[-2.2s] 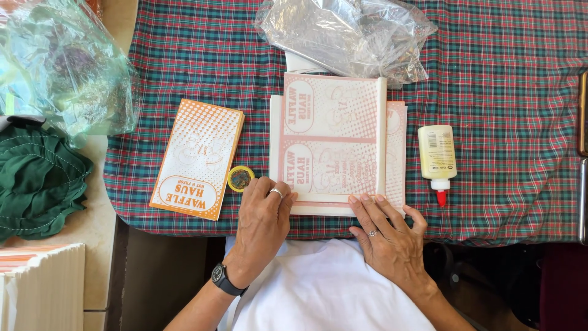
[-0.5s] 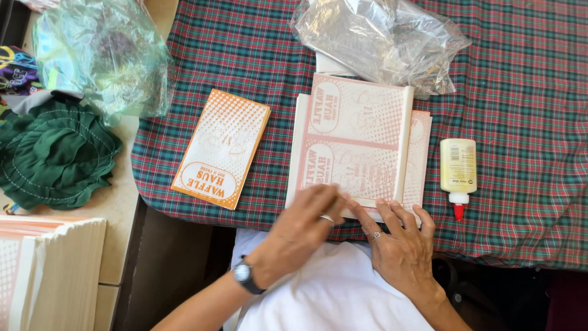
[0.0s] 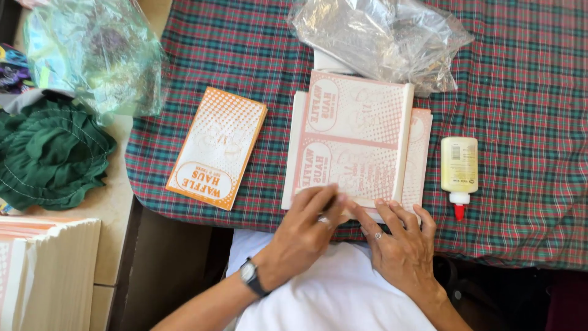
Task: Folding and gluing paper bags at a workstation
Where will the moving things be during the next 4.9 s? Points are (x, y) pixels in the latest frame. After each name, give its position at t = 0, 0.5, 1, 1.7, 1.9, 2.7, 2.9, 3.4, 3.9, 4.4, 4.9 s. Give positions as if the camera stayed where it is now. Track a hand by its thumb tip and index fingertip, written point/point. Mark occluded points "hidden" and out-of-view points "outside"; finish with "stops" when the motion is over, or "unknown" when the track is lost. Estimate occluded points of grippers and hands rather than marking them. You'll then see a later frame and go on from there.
printed paper sheet folded into a bag: (355, 140) (353, 141) (352, 139) (355, 138) (357, 139) (359, 139) (359, 137) (346, 147) (337, 141) (335, 148) (323, 193)
small round yellow cap: hidden hidden hidden hidden hidden (384, 210) (432, 211) (446, 215) (398, 142) (426, 130) (427, 129)
left hand: (340, 214)/(342, 197) (371, 222)/(375, 205) (377, 226)/(377, 208) (376, 219)/(376, 201) (303, 197)/(304, 182) (354, 230)/(351, 197) (354, 225)/(351, 194) (343, 225)/(325, 202) (367, 229)/(375, 213) (364, 221)/(368, 211) (365, 200)/(384, 189)
right hand: (366, 226)/(354, 206) (367, 234)/(398, 202) (369, 232)/(399, 200) (366, 234)/(394, 201) (365, 234)/(392, 201) (378, 217)/(378, 215) (422, 215)/(431, 215) (425, 217)/(443, 214) (375, 146)/(396, 141) (411, 131)/(425, 129) (381, 191)/(379, 180)

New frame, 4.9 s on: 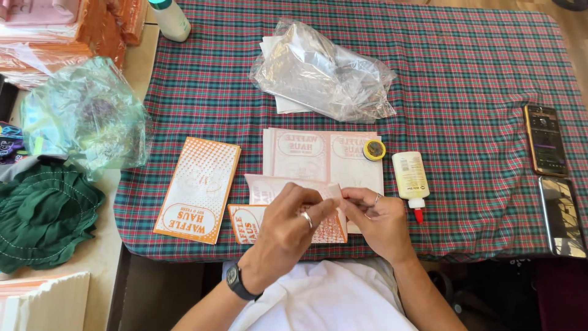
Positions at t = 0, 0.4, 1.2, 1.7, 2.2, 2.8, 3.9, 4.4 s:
printed paper sheet folded into a bag: (292, 211) (300, 225) (319, 226) (322, 230) (359, 195) (323, 177) stops
small round yellow cap: (374, 150) (374, 150) (374, 150) (374, 150) (374, 150) (374, 150) (374, 150) (367, 160)
left hand: (322, 210)/(335, 198) (336, 198)/(339, 192) (323, 181)/(317, 186) (322, 203)/(322, 196) (344, 189)/(344, 187) (302, 224)/(305, 226) (306, 217)/(307, 217) (306, 218)/(305, 217)
right hand: (343, 205)/(340, 196) (344, 213)/(336, 207) (372, 224)/(369, 222) (375, 230)/(380, 220) (390, 203)/(399, 199) (349, 220)/(344, 222) (348, 222)/(343, 224) (362, 168)/(367, 163)

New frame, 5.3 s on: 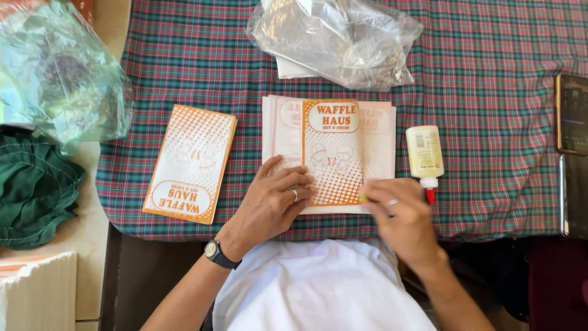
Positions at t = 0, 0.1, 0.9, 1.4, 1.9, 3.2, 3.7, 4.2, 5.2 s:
printed paper sheet folded into a bag: (333, 153) (332, 152) (331, 154) (331, 153) (332, 153) (330, 154) (309, 192) (169, 185) (117, 206)
small round yellow cap: (365, 195) (396, 190) (353, 107) (347, 196) (357, 201) (393, 194) (407, 192) stops
left hand: (312, 201)/(310, 199) (312, 200)/(311, 197) (310, 200)/(331, 181) (308, 202)/(316, 158) (310, 202)/(318, 160) (309, 201)/(313, 183) (308, 235)/(310, 230) (106, 149)/(113, 153) (68, 183)/(75, 186)
right hand: (361, 202)/(364, 193) (389, 196)/(395, 184) (336, 112)/(351, 99) (341, 202)/(344, 193) (348, 208)/(353, 200) (384, 199)/(391, 189) (396, 193)/(405, 183) (361, 171)/(366, 158) (210, 123)/(205, 117)

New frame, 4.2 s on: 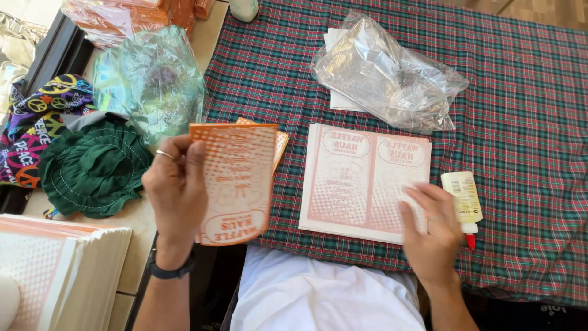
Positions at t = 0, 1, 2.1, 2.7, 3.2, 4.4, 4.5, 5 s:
printed paper sheet folded into a bag: (234, 183) (202, 190) (235, 177) (231, 170) (241, 178) hidden hidden hidden
bunch of folded orange paper bags: (276, 143) (276, 143) hidden (276, 140) (273, 161) (243, 175) stops
flat printed paper sheet: (369, 182) (369, 182) (369, 182) (369, 182) (369, 182) (357, 194) (361, 186) (370, 183)
left hand: (196, 144)/(198, 149) (174, 165)/(176, 168) (209, 130)/(212, 135) (207, 129)/(210, 132) (229, 128)/(236, 136) (308, 175)/(294, 146) (306, 164)/(295, 138) (325, 161)/(311, 141)
right hand: (401, 201)/(407, 190) (276, 137)/(273, 131) (277, 108)/(271, 98) (298, 108)/(299, 90) (272, 122)/(270, 111) (339, 105)/(343, 84) (363, 139)/(365, 125) (366, 224)/(366, 187)

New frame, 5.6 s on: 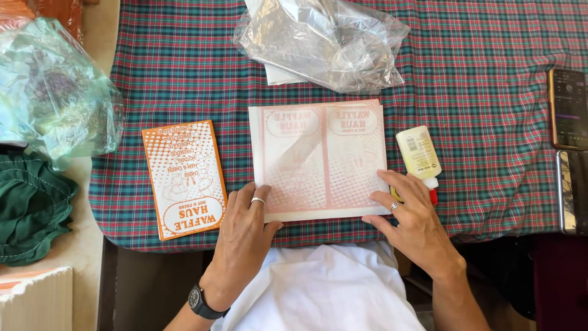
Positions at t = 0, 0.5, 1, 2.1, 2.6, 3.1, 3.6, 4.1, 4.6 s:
left hand: (276, 221)/(267, 188) (286, 223)/(262, 199) (280, 211)/(261, 187) (284, 219)/(261, 169) (294, 231)/(254, 158) (295, 169)/(250, 117) (321, 201)/(343, 185) (278, 235)/(257, 177) (272, 223)/(259, 177)
right hand: (366, 219)/(373, 200) (365, 218)/(374, 198) (361, 220)/(373, 182) (357, 221)/(383, 158) (358, 212)/(390, 142) (359, 143)/(384, 115) (310, 129)/(317, 109) (377, 193)/(385, 151) (379, 220)/(390, 198)

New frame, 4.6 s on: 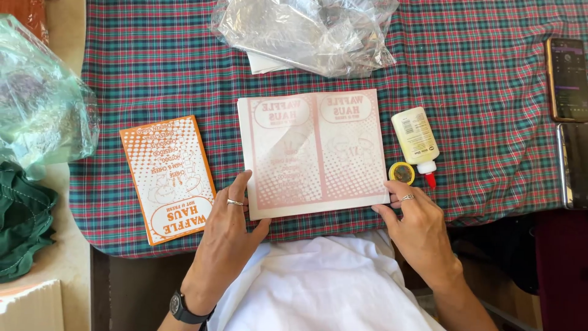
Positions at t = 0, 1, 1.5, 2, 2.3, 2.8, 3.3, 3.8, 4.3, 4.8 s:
left hand: (266, 219)/(249, 173) (250, 222)/(256, 212) (243, 224)/(257, 224) (269, 213)/(256, 210) (271, 215)/(257, 203) (276, 214)/(258, 203) (274, 214)/(257, 206) (272, 211)/(256, 207) (275, 209)/(260, 202) (270, 207)/(259, 202)
right hand: (377, 208)/(387, 185) (370, 209)/(381, 186) (373, 203)/(382, 193) (371, 204)/(381, 192) (372, 205)/(383, 190) (326, 206)/(328, 198) (327, 206)/(328, 196) (329, 203)/(329, 195) (326, 201)/(329, 201) (314, 206)/(314, 206)

